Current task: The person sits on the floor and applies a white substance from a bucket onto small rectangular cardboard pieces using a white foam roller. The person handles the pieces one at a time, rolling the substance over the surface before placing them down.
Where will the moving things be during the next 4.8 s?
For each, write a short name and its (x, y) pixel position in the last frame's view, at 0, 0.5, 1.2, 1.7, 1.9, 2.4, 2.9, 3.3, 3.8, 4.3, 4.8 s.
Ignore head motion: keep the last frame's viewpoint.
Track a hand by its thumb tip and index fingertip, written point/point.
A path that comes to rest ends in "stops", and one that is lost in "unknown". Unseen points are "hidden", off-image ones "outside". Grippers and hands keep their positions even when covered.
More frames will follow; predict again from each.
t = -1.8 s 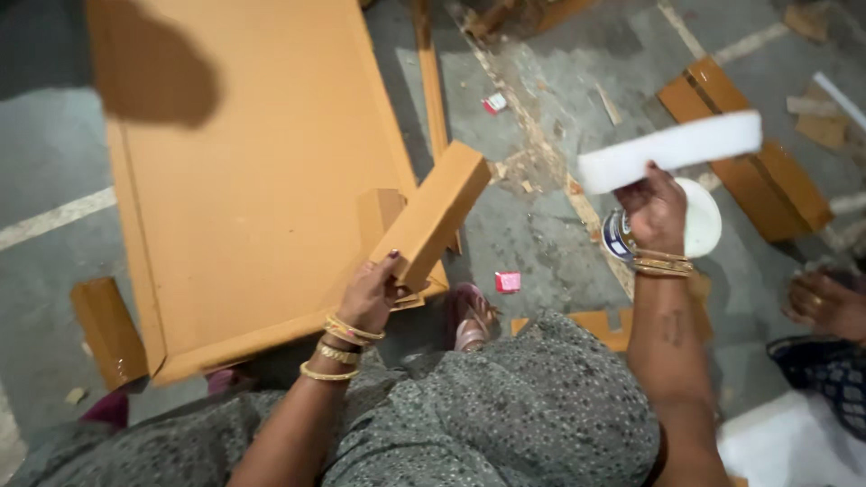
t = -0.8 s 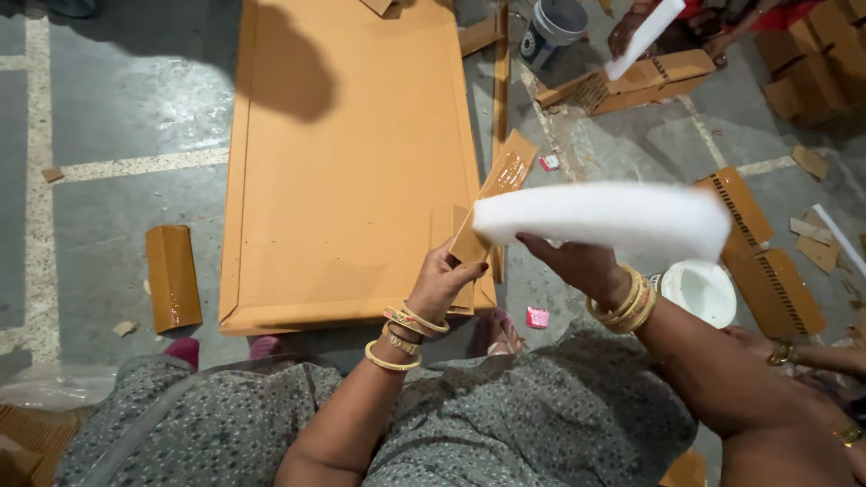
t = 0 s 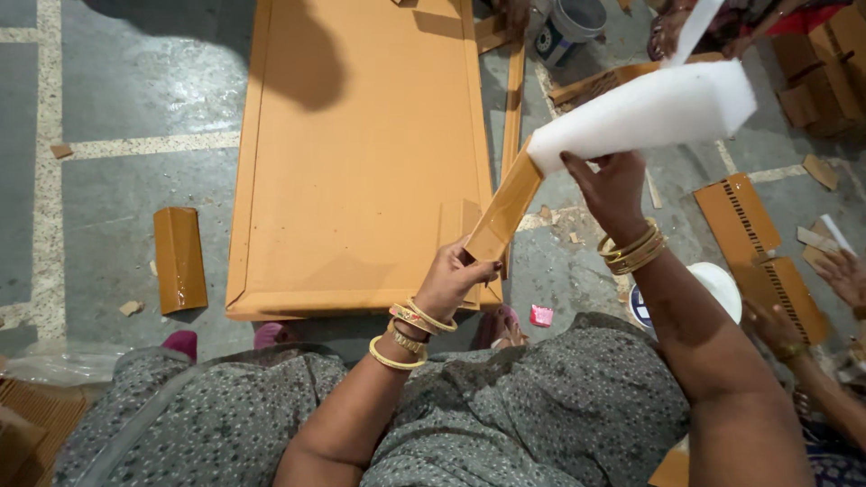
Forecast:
white foam strip: (640, 114) (605, 148) (593, 219) (605, 228) (610, 239) (575, 272) (566, 219) (564, 228) (542, 232) (617, 137) (640, 103)
folded brown cardboard piece: (506, 206) (490, 219) (503, 205) (494, 191) (493, 188) (501, 198) (478, 181) (470, 174) (468, 186) (484, 200) (488, 204)
left hand: (494, 263)/(500, 246) (492, 254)/(495, 241) (494, 273)/(495, 242) (473, 255)/(480, 235) (447, 235)/(467, 223) (437, 217)/(453, 216) (434, 220)/(447, 217) (430, 217)/(444, 210) (433, 222)/(447, 218) (440, 231)/(452, 233) (457, 243)/(460, 256)
right hand: (563, 156)/(577, 144) (528, 197)/(534, 184) (512, 240)/(508, 215) (546, 235)/(524, 210) (556, 234)/(535, 206) (542, 242)/(523, 233) (518, 202)/(522, 186) (488, 234)/(490, 217) (506, 213)/(508, 206) (558, 158)/(570, 144) (567, 142)/(596, 126)

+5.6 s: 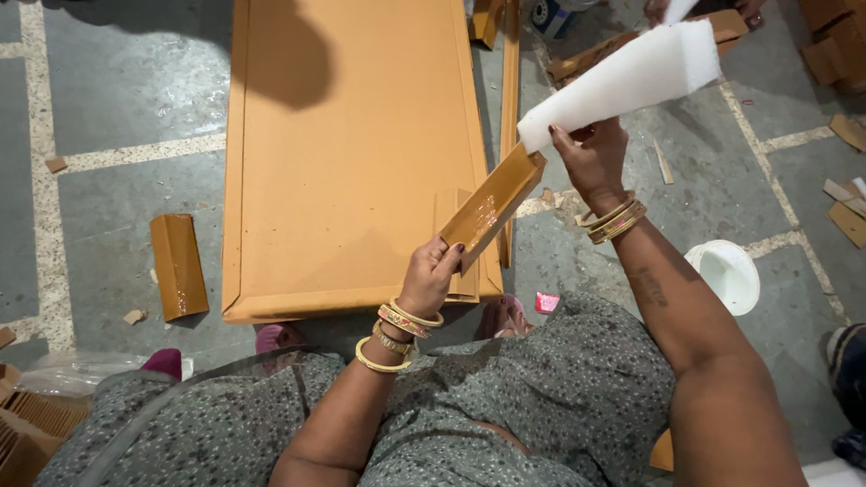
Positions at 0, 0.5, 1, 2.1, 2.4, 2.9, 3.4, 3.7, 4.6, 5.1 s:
white foam strip: (620, 82) (577, 109) (517, 155) (546, 231) (568, 214) (571, 190) (600, 107) (531, 138) (481, 158) (463, 143)
folded brown cardboard piece: (491, 207) (480, 209) (462, 224) (451, 180) (444, 173) (438, 166) (473, 200) (414, 173) (102, 313) (102, 313)
left hand: (459, 245)/(468, 246) (452, 236)/(465, 234) (451, 233)/(462, 226) (424, 227)/(431, 230) (414, 225)/(422, 216) (414, 228)/(420, 198) (440, 250)/(449, 218) (387, 223)/(389, 198) (146, 235)/(155, 248) (449, 213)/(437, 176)
right hand: (551, 127)/(574, 107) (520, 160)/(530, 145) (472, 207)/(473, 186) (486, 232)/(460, 217) (512, 228)/(490, 209) (499, 195)/(506, 172) (527, 140)/(533, 115) (479, 184)/(479, 162) (475, 182)/(476, 176) (457, 218)/(452, 198)

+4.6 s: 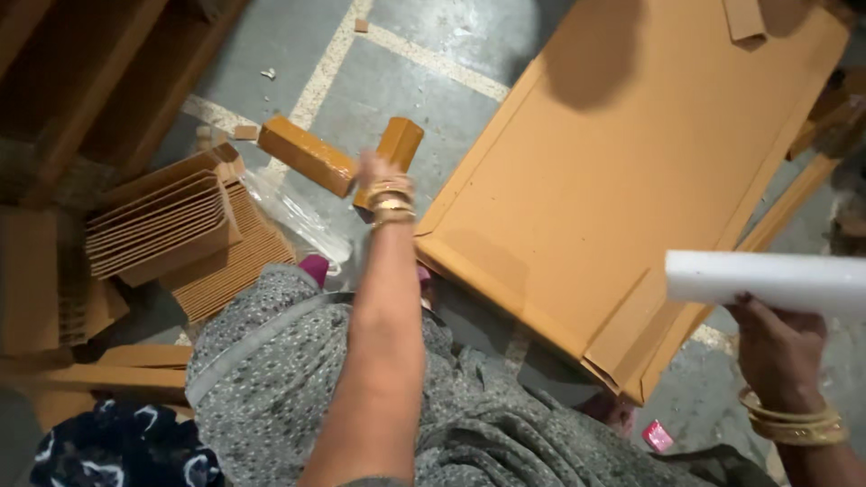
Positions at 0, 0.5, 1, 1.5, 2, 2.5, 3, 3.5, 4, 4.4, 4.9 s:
white foam strip: (778, 281) (777, 258) (658, 223) (683, 243) outside outside outside outside outside outside outside
folded brown cardboard piece: (631, 325) (631, 325) (631, 325) (631, 325) (631, 325) (631, 325) (649, 316) (648, 315) (702, 338) (734, 366) (770, 388)
left hand: (379, 141)/(378, 155) (702, 315)/(710, 268) (656, 267)/(662, 257) (684, 285)/(688, 276) (828, 412)/(851, 383) (685, 346)/(672, 305) (620, 346)/(596, 315) (628, 353)/(605, 327) (657, 352)/(660, 343) (679, 371)/(687, 365) (696, 367)/(713, 378)
right hand: (747, 299)/(754, 294) (706, 326)/(711, 300) (785, 458)/(757, 425) outside (803, 439)/(810, 385) outside outside outside outside outside outside

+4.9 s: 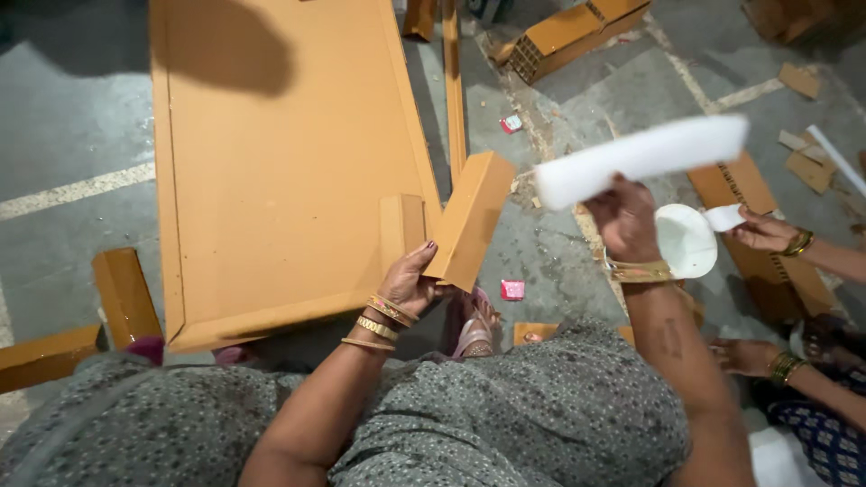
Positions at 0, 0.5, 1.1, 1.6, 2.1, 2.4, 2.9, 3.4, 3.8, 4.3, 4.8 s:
white foam strip: (641, 158) (566, 195) (610, 130) (567, 96) (548, 179) (597, 97) (609, 86) (534, 206) (561, 285) (608, 127) (573, 162)
folded brown cardboard piece: (470, 221) (434, 201) (444, 208) (453, 217) (460, 232) (488, 221) (464, 217) (448, 202) (431, 194) (450, 210) (426, 203)
left hand: (431, 245)/(449, 242) (416, 234)/(435, 224) (430, 245)/(447, 230) (450, 253)/(458, 233) (456, 256)/(464, 240) (463, 264)/(471, 245) (453, 258)/(461, 235) (436, 242)/(448, 226) (416, 237)/(425, 207) (428, 248)/(436, 219) (410, 236)/(422, 211)
right hand: (616, 179)/(611, 166) (494, 244)/(493, 214) (521, 153)/(535, 130) (499, 154)/(511, 137) (503, 189)/(504, 178) (530, 139)/(538, 129) (520, 144)/(530, 130) (469, 230)/(466, 206) (472, 252)/(469, 229) (528, 146)/(539, 125) (499, 197)/(503, 170)

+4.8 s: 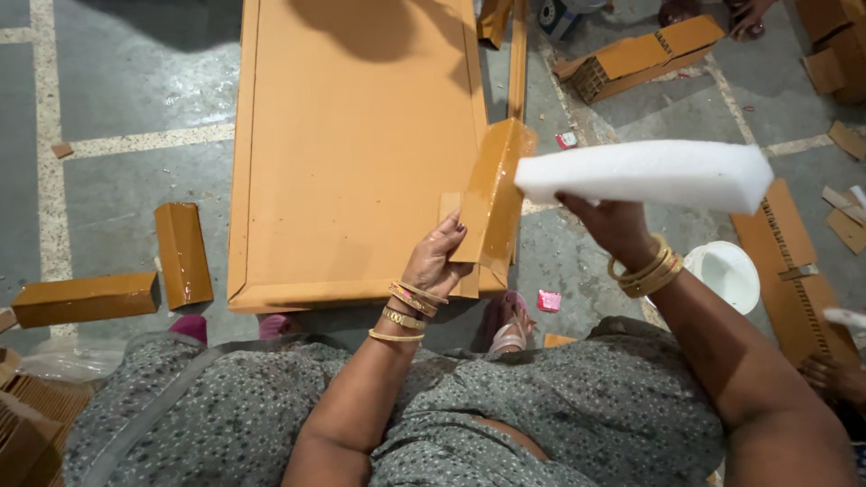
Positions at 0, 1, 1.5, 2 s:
white foam strip: (644, 173) (650, 162) (616, 200) (648, 140)
folded brown cardboard piece: (494, 198) (503, 202) (509, 211) (507, 211)
left hand: (462, 228)/(474, 205) (471, 237)/(484, 210) (473, 245)/(486, 220) (474, 244)/(484, 219)
right hand: (560, 199)/(568, 173) (577, 172)/(587, 154) (574, 175)/(584, 156) (571, 162)/(581, 148)

